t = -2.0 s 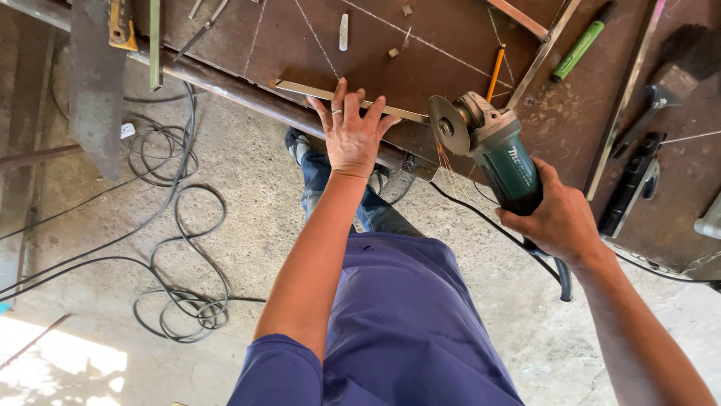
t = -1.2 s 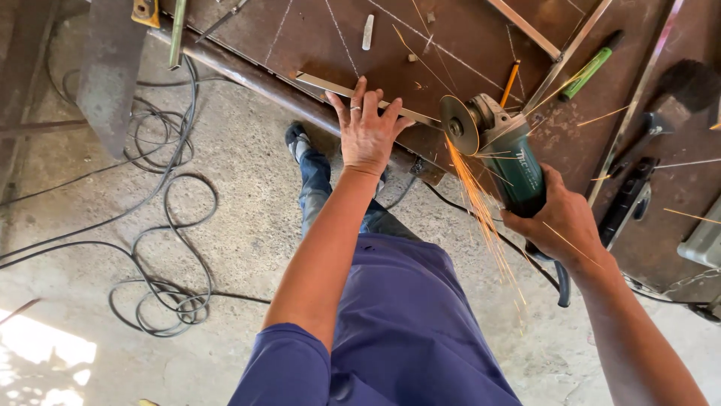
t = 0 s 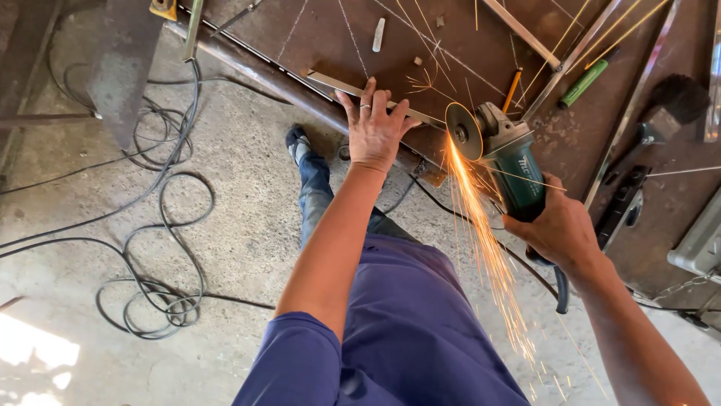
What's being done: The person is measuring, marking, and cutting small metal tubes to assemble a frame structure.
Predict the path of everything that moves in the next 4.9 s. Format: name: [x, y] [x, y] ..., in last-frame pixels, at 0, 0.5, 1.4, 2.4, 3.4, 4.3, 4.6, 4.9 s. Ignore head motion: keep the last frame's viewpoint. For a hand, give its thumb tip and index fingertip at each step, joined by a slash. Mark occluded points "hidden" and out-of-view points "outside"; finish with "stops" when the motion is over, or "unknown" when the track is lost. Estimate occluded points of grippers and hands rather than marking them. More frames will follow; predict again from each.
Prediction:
green angle grinder: [513, 165] [513, 167] [510, 162] [511, 163] [510, 157] [528, 154] [526, 148] [505, 144]
short square metal tube: [376, 100] [377, 101] [375, 98] [372, 98] [372, 98] [339, 124] [346, 118] [337, 150]
left hand: [417, 119]/[403, 104] [418, 119]/[403, 105] [416, 120]/[400, 108] [415, 119]/[400, 109] [413, 119]/[399, 108] [366, 113]/[371, 99] [359, 115]/[357, 103] [354, 142]/[353, 134]
right hand: [508, 225]/[542, 175] [508, 224]/[542, 175] [507, 221]/[541, 173] [510, 223]/[541, 175] [508, 217]/[542, 170] [515, 211]/[555, 164] [513, 210]/[552, 160] [504, 205]/[540, 148]

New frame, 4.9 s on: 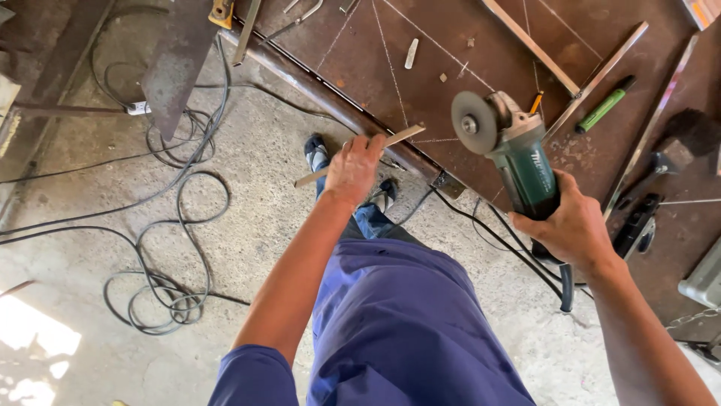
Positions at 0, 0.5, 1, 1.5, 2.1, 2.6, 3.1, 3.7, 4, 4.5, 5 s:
green angle grinder: [523, 165] [509, 159] [502, 155] [499, 155] [495, 154] [489, 152] [483, 151] stops
short square metal tube: [359, 156] [357, 143] [359, 138] [355, 147] [347, 144] [344, 146] stops
left hand: [377, 149]/[376, 142] [379, 145]/[350, 145] [384, 137]/[359, 136] [383, 148]/[344, 161] [380, 149]/[338, 160] [377, 150]/[335, 163] [376, 149]/[335, 163] [374, 149]/[335, 162] stops
right hand: [518, 223]/[556, 172] [514, 217]/[547, 160] [507, 214]/[539, 157] [506, 209]/[533, 154] [508, 207]/[529, 148] [505, 204]/[523, 147] [499, 200]/[516, 143] [504, 200]/[516, 147] [498, 196]/[509, 153] stops

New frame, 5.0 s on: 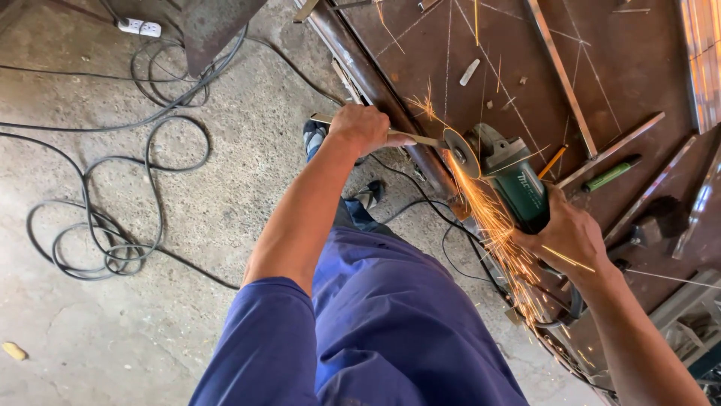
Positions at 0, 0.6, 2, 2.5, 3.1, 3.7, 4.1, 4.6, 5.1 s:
green angle grinder: [515, 180] [514, 180] [571, 187] [572, 186] [557, 173] [556, 169] [584, 178] [574, 188] [565, 196]
short square metal tube: [379, 130] [377, 129] [430, 104] [446, 109] [450, 118] [448, 117] [425, 94] [443, 100] [439, 109]
left hand: [407, 146]/[366, 143] [408, 146]/[366, 142] [433, 114]/[419, 119] [453, 104]/[448, 111] [462, 112]/[456, 112] [456, 113]/[451, 114] [437, 82]/[422, 99] [444, 89]/[443, 95] [438, 107]/[422, 118]
right hand: [517, 236]/[543, 190] [517, 234]/[548, 188] [548, 237]/[594, 208] [547, 239]/[598, 205] [529, 216]/[575, 191] [530, 216]/[574, 191] [556, 227]/[603, 202] [548, 240]/[596, 208] [543, 245]/[591, 211]

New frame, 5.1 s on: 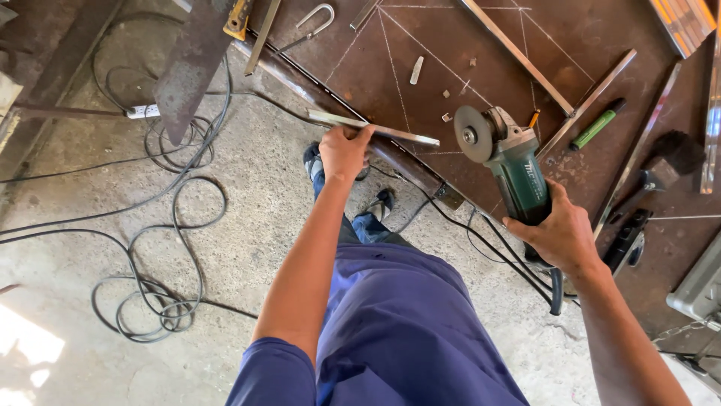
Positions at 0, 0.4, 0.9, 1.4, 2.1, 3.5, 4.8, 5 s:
green angle grinder: [517, 171] [523, 170] [502, 140] [462, 135] [456, 136] [453, 135] [449, 127] [447, 126]
short square metal tube: [373, 129] [375, 129] [390, 158] [384, 170] [378, 173] stops
left hand: [371, 127]/[361, 141] [372, 139]/[374, 130] [391, 152]/[399, 163] [386, 157]/[392, 170] [381, 159]/[388, 170] stops
right hand: [510, 226]/[548, 178] [515, 226]/[554, 181] [507, 201]/[541, 146] [475, 186]/[494, 132] [472, 185]/[488, 129] [471, 185]/[483, 127] [467, 185]/[477, 133] [465, 184]/[476, 133]

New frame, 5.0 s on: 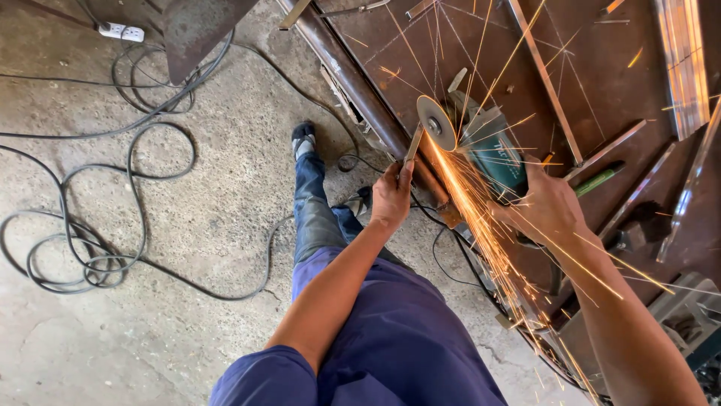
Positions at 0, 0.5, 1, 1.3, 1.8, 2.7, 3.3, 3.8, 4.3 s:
right hand: [494, 213]/[518, 168] [483, 200]/[512, 163] [485, 208]/[518, 167] [480, 200]/[517, 160] [484, 202]/[520, 162] stops

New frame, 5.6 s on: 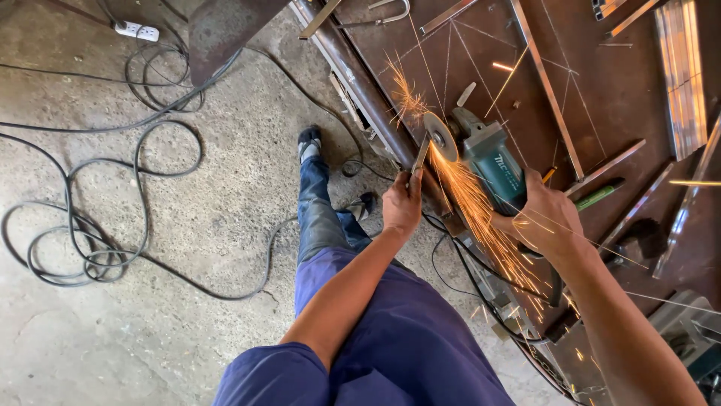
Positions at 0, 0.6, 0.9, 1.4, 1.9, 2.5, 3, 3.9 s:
green angle grinder: [493, 165] [488, 158] [485, 157] [488, 159] [571, 233] [592, 339] [583, 331] [581, 332]
short square metal tube: [411, 184] [408, 183] [407, 183] [408, 181] [407, 182] [440, 173] [516, 163] [596, 217]
left hand: [420, 171]/[417, 183] [417, 170]/[415, 181] [416, 169]/[413, 179] [416, 169]/[414, 178] [420, 162]/[417, 181] [470, 161]/[451, 168] [544, 133]/[538, 159] [640, 199]/[616, 217]
right hand: [487, 214]/[523, 183] [477, 208]/[515, 171] [478, 212]/[515, 174] [482, 210]/[518, 176] [549, 271]/[553, 261] [574, 360]/[550, 345] [558, 337]/[556, 335] [541, 336]/[541, 325]

